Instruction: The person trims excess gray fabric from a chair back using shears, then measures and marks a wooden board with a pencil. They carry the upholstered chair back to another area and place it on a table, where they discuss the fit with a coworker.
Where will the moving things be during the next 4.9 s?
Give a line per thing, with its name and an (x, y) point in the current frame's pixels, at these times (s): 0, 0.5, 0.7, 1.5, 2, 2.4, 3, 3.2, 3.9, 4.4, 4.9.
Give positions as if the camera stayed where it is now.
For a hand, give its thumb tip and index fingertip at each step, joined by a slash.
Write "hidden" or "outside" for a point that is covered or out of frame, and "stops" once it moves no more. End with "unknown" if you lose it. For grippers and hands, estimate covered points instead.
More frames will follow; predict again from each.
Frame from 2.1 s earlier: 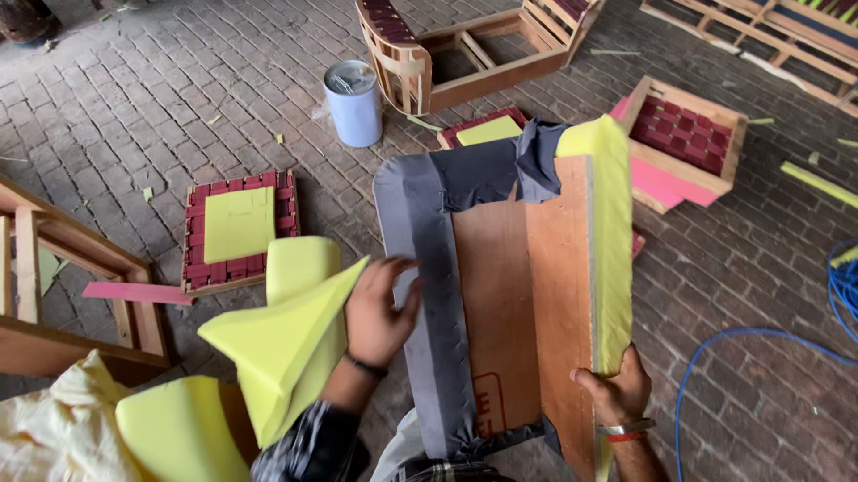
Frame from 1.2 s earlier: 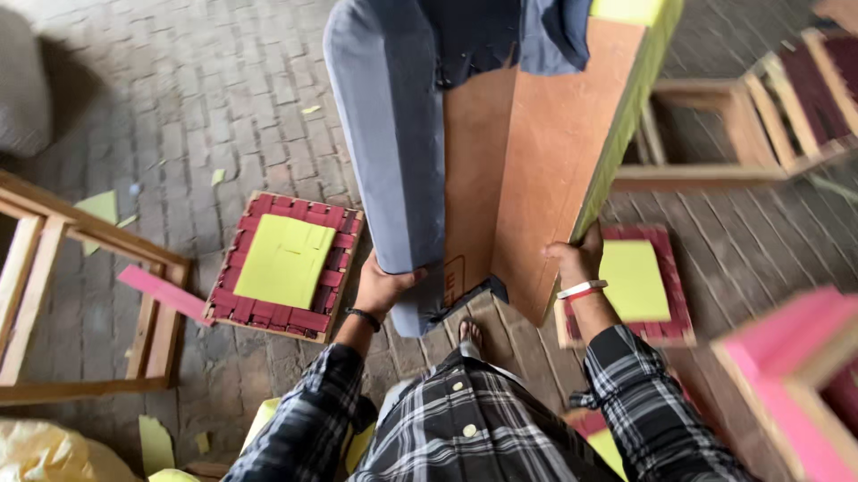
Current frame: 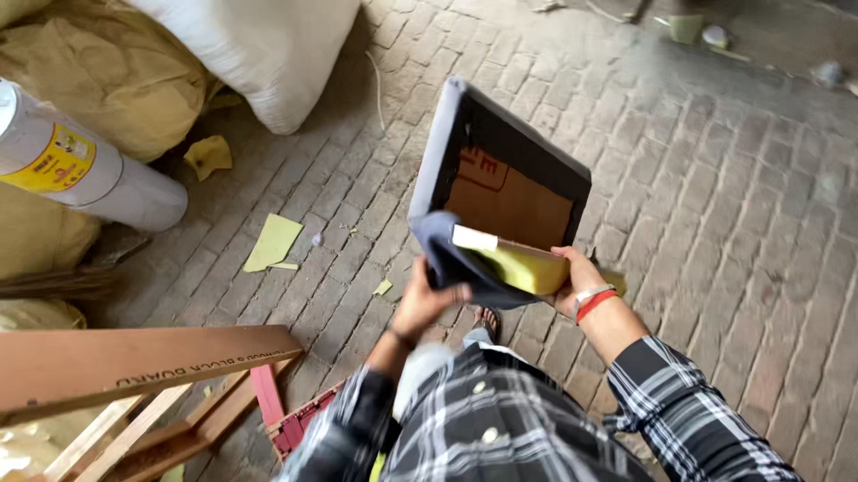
gray upholstered plywood chair back with yellow foam: (499, 208) (450, 30) outside outside outside outside outside outside outside outside outside
left hand: (467, 290)/(440, 247) (384, 68)/(375, 42) outside outside outside outside outside outside outside outside outside
right hand: (558, 244)/(550, 250) (511, 66)/(491, 82) (509, 4)/(495, 22) outside outside outside outside outside outside outside outside

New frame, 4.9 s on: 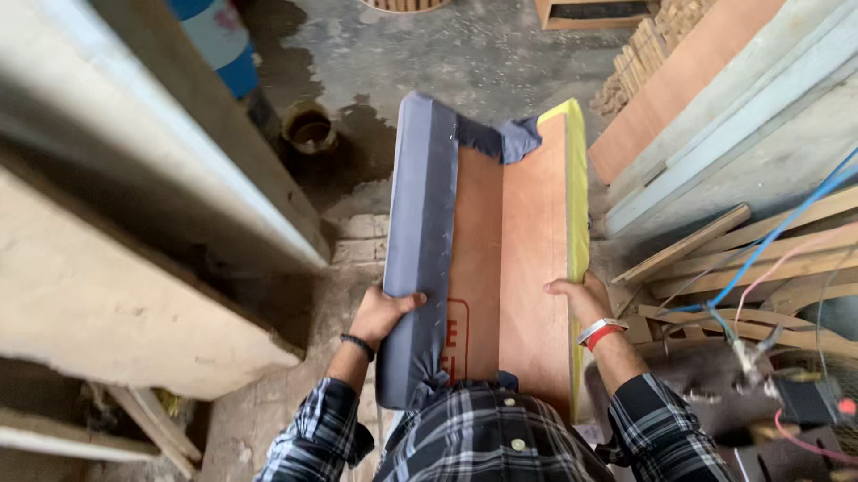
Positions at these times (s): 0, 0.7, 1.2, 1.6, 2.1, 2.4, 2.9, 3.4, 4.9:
gray upholstered plywood chair back with yellow foam: (485, 261) outside outside outside outside outside outside outside outside
left hand: (420, 301)/(414, 298) (463, 0)/(445, 11) outside outside outside outside outside outside outside
right hand: (550, 286)/(556, 281) (560, 24)/(565, 31) outside outside outside outside outside outside outside

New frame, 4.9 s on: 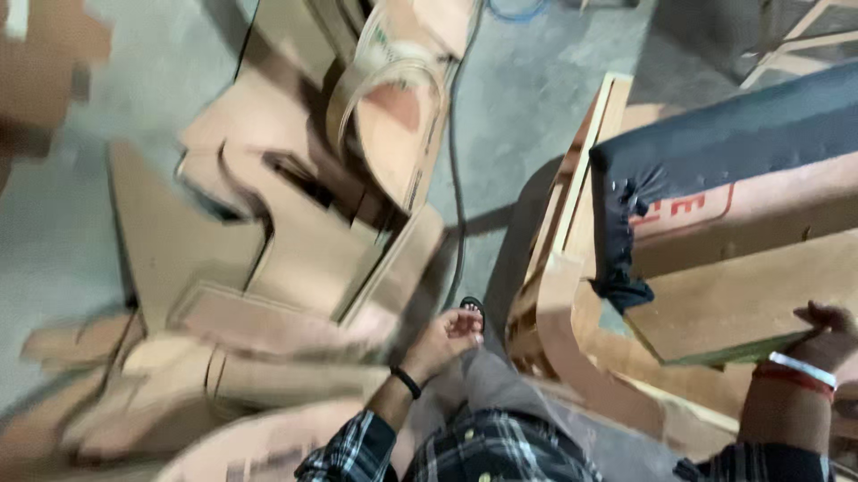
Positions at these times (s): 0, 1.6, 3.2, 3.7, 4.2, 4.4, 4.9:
gray upholstered plywood chair back with yellow foam: (744, 221) outside outside outside outside stops
left hand: (481, 336)/(481, 318) outside outside outside outside outside outside
right hand: (833, 288)/(823, 286) outside outside outside outside outside outside

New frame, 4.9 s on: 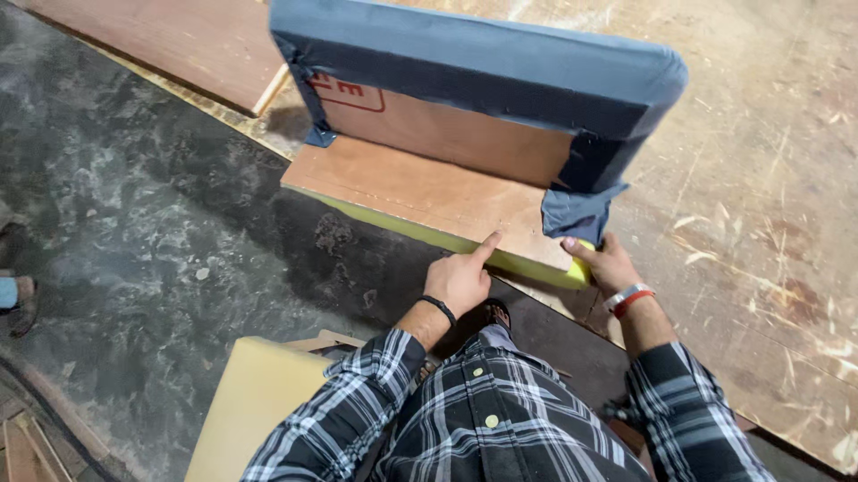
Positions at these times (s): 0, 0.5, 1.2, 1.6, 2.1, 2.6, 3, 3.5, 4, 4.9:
gray upholstered plywood chair back with yellow foam: (463, 147) (474, 156) (448, 133) (442, 124) (452, 132) (459, 136) (469, 146) (463, 138) (462, 134) (462, 143)
left hand: (480, 274)/(496, 229) (464, 291)/(479, 244) (471, 270)/(455, 234) (498, 319)/(488, 323) (490, 339)/(478, 312) (500, 321)/(493, 299) (508, 306)/(517, 258) (509, 305)/(517, 256) (468, 288)/(474, 269) (511, 317)/(519, 269)
right hand: (568, 242)/(584, 241) (627, 185)/(715, 144) (559, 138)/(591, 65) (547, 136)/(581, 66) (564, 143)/(599, 72) (576, 148)/(615, 71) (586, 155)/(627, 78) (582, 155)/(625, 77) (580, 154)/(621, 77) (580, 160)/(621, 83)

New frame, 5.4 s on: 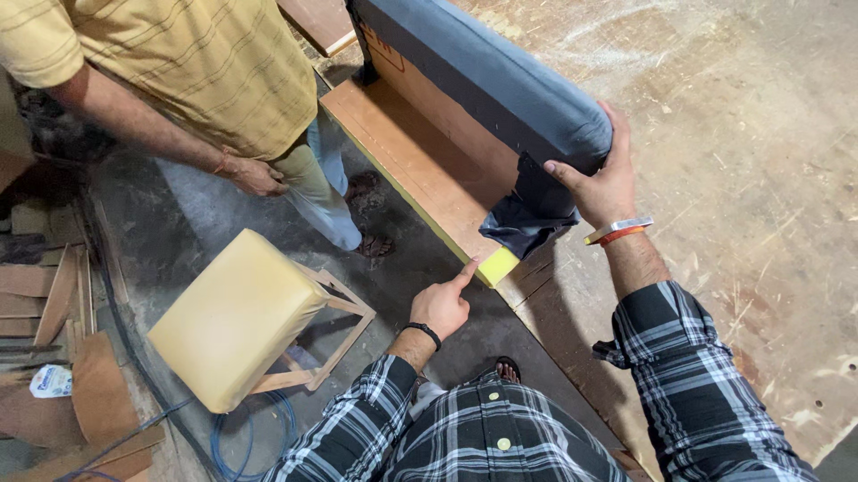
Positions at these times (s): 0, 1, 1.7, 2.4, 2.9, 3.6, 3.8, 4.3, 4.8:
left hand: (460, 302)/(476, 256) (464, 301)/(473, 252) (473, 254)/(469, 204) (454, 288)/(487, 241) (461, 280)/(486, 239) (461, 284)/(488, 240) (461, 284)/(488, 241) (465, 285)/(490, 241) (466, 290)/(492, 244)
right hand: (547, 167)/(603, 104) (541, 275)/(547, 253) (496, 293)/(512, 268) (484, 292)/(517, 262) (484, 291)/(513, 259) (480, 302)/(516, 247) (479, 302)/(516, 247) (479, 304)/(518, 248) (483, 307)/(521, 253)

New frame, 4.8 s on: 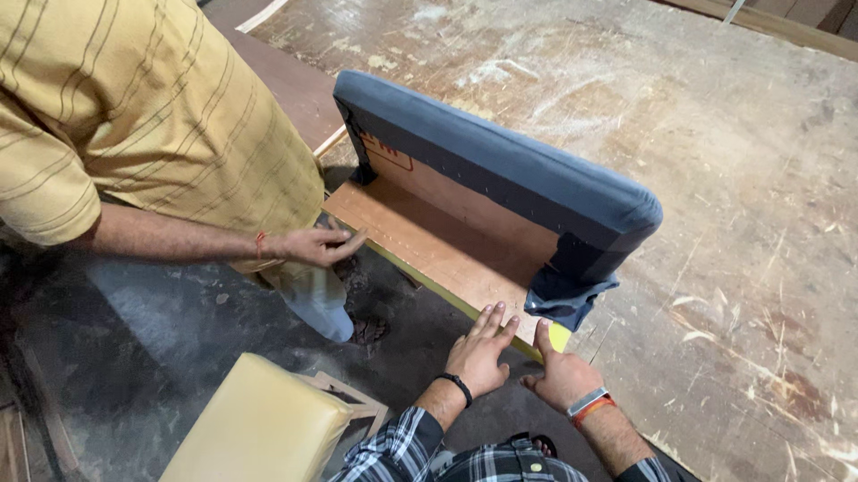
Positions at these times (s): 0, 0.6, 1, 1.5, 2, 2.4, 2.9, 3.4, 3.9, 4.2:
left hand: (503, 369)/(517, 316) (501, 377)/(517, 322) (504, 374)/(518, 324) (502, 389)/(514, 335) (500, 296)/(504, 266) (463, 333)/(474, 300) (462, 331)/(466, 299) (470, 322)/(467, 302) (465, 350)/(464, 299) (467, 352)/(467, 299)

